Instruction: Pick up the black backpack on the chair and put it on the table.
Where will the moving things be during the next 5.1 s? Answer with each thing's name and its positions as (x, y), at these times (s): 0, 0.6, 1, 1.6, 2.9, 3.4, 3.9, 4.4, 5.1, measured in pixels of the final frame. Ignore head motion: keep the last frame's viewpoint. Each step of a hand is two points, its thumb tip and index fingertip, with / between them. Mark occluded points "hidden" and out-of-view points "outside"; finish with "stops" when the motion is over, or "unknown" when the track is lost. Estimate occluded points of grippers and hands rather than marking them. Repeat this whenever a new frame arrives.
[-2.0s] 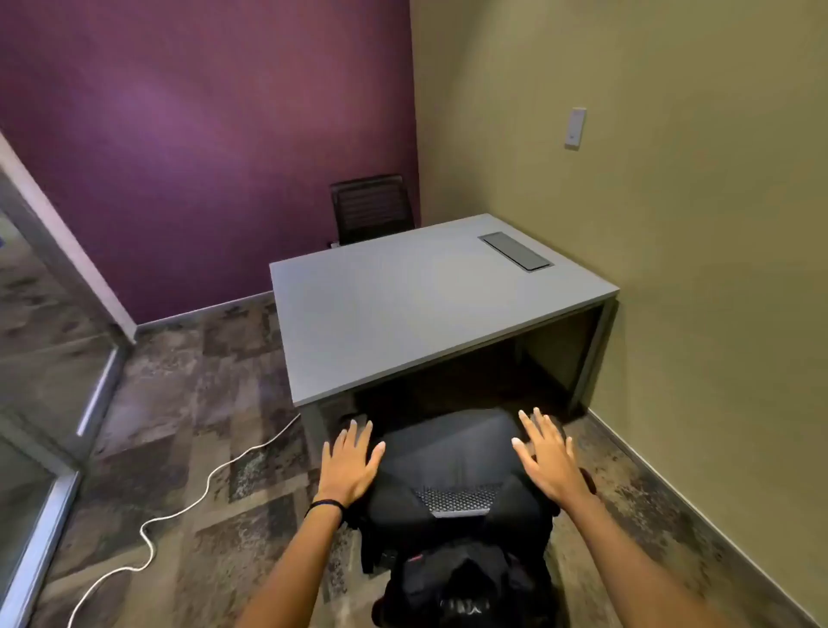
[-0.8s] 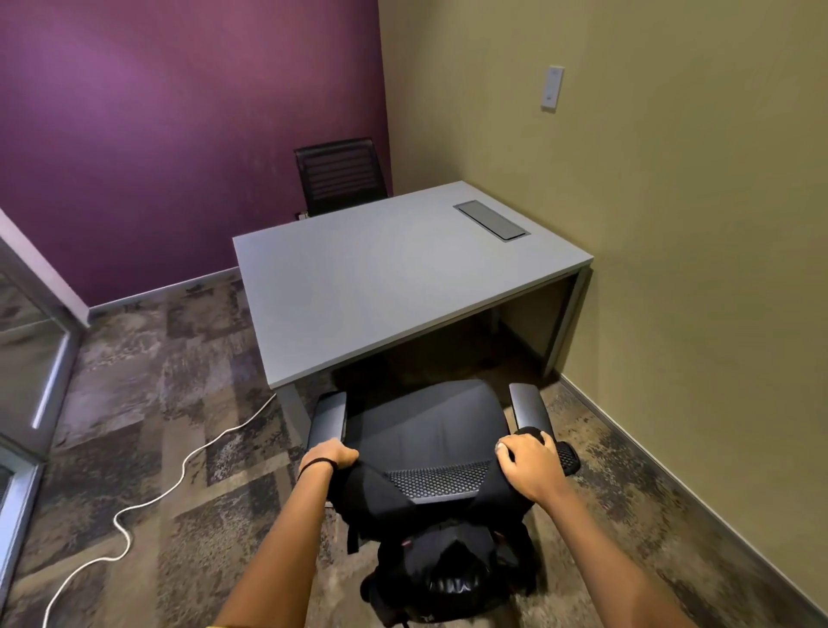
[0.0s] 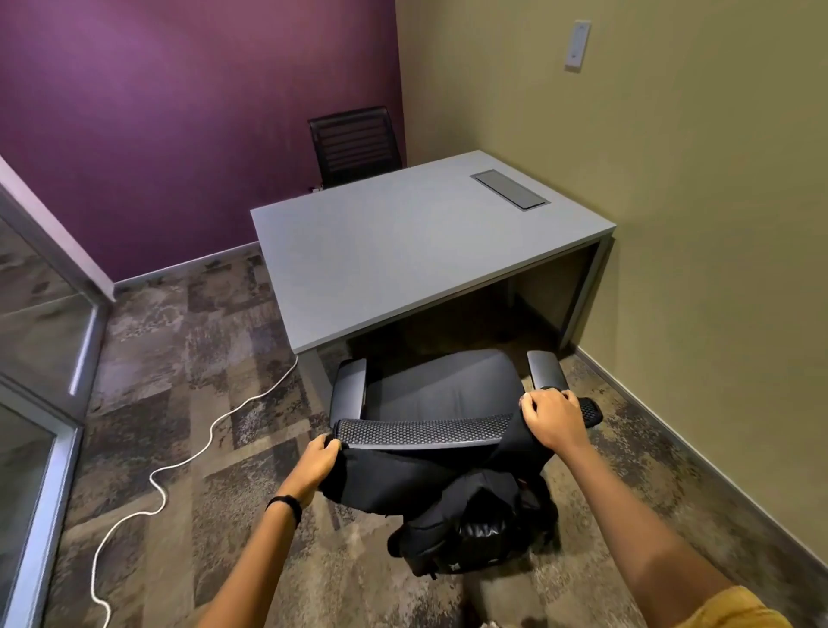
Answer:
black backpack: (468, 515) (503, 526) (514, 518) (569, 497) (717, 317) (686, 213) (674, 113) (639, 75) (601, 124)
left hand: (338, 440)/(345, 447) (406, 452)/(397, 450) (508, 521)/(477, 474) (563, 453)/(559, 456) (697, 281)/(693, 281) (652, 185)/(652, 185) (631, 78)/(628, 77) (600, 48)/(598, 47) (562, 151)/(536, 140)
right hand: (530, 397)/(532, 416) (534, 396)/(532, 412) (537, 396)/(531, 412) (590, 406)/(580, 389) (732, 300)/(719, 282) (691, 209)/(684, 197) (675, 86)/(669, 88) (642, 51)/(634, 61) (607, 99)/(606, 99)

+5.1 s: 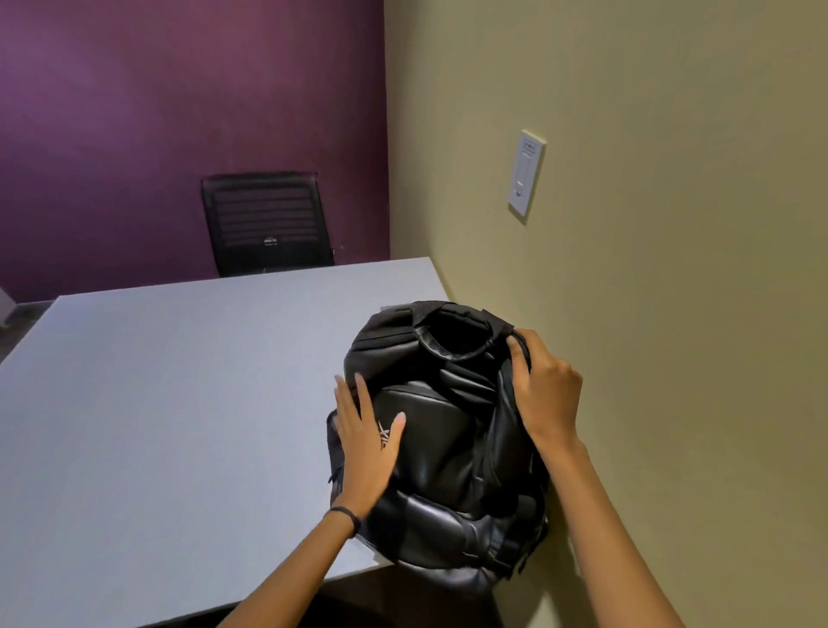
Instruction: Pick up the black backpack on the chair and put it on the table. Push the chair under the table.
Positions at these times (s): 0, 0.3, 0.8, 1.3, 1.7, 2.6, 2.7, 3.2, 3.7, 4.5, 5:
black backpack: (440, 443) (446, 441) (479, 418) (477, 407) (470, 404) (468, 393) (467, 394) stops
left hand: (403, 415)/(355, 377) (444, 436)/(385, 401) (500, 370)/(455, 331) (500, 363)/(465, 326) (475, 487)/(454, 422) (459, 467)/(450, 417) (457, 467)/(449, 418) (436, 517)/(448, 503) outside outside outside
right hand: (506, 347)/(509, 343) (516, 342)/(517, 345) (560, 382)/(556, 332) (541, 379)/(542, 326) (491, 364)/(505, 323) (489, 366)/(495, 329) (488, 374)/(489, 340) (497, 443)/(493, 406) (451, 567)/(438, 556) outside unknown

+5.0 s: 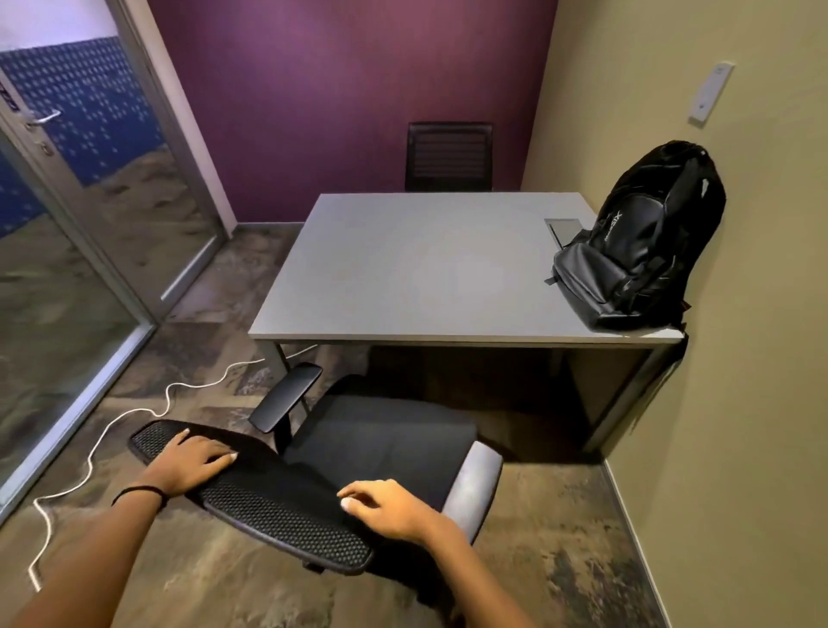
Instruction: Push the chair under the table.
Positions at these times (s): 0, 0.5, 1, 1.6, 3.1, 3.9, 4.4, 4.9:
black mesh-back office chair: (347, 477) (325, 480) (305, 479) (283, 490) (284, 501) (364, 471) (415, 453) (430, 439)
left hand: (232, 456)/(237, 454) (234, 453)/(236, 457) (202, 431)/(194, 447) (176, 447)/(178, 463) (201, 445)/(202, 450) (289, 449)/(304, 448) (349, 427)/(345, 439) (357, 404)/(354, 417)
right hand: (339, 503)/(335, 498) (272, 551)/(301, 492) (319, 498)/(332, 519) (345, 520)/(329, 558) (375, 538)/(375, 552) (461, 488)/(459, 496) (497, 440)/(500, 463) (508, 412)/(512, 431)

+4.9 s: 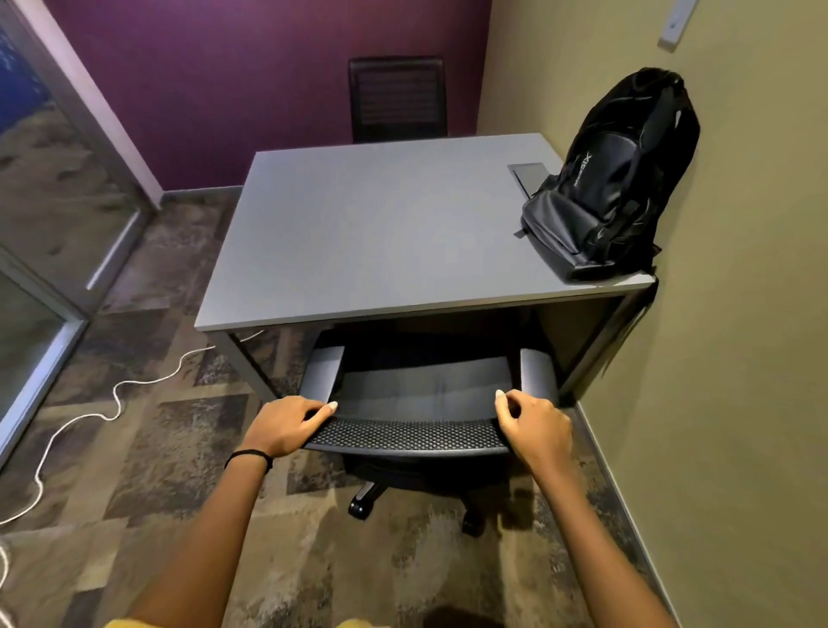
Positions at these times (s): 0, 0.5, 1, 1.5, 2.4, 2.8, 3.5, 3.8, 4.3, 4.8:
black mesh-back office chair: (417, 425) (431, 378) (429, 336) (430, 305) (435, 305) (440, 308) (446, 317) (446, 320) (450, 320) (453, 308)
left hand: (333, 403)/(331, 415) (354, 357)/(351, 372) (365, 315)/(362, 325) (376, 281)/(374, 293) (385, 287)/(385, 294) (390, 291)/(390, 299) (398, 299)/(397, 306) (398, 301)/(402, 310) (415, 298)/(415, 308) (431, 299)/(422, 300)
right hand: (501, 393)/(506, 411) (505, 339)/(510, 359) (498, 296)/(502, 311) (499, 263)/(503, 277) (508, 262)/(508, 275) (513, 266)/(512, 276) (522, 274)/(521, 282) (509, 283)/(508, 291) (484, 280)/(477, 284) (470, 297)/(463, 292)

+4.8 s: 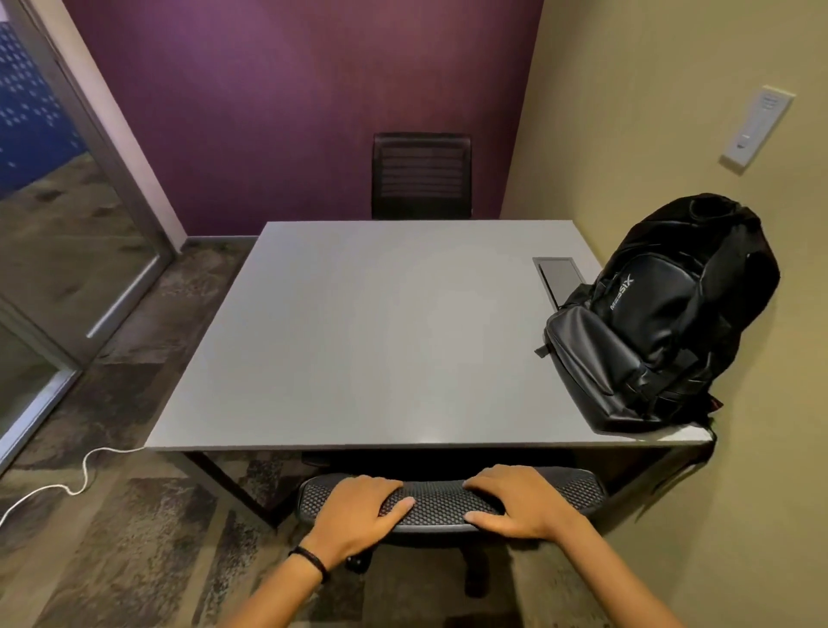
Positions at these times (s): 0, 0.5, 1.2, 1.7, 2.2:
black mesh-back office chair: (442, 510) (431, 479) (423, 507) (419, 513) (416, 488)
left hand: (412, 498)/(406, 480) (389, 453)/(385, 457) (385, 487)/(374, 483) (381, 506)/(373, 485) (384, 476)/(374, 460)
right hand: (464, 508)/(459, 479) (459, 497)/(441, 452) (456, 525)/(441, 481) (459, 528)/(440, 482) (455, 499)/(437, 458)

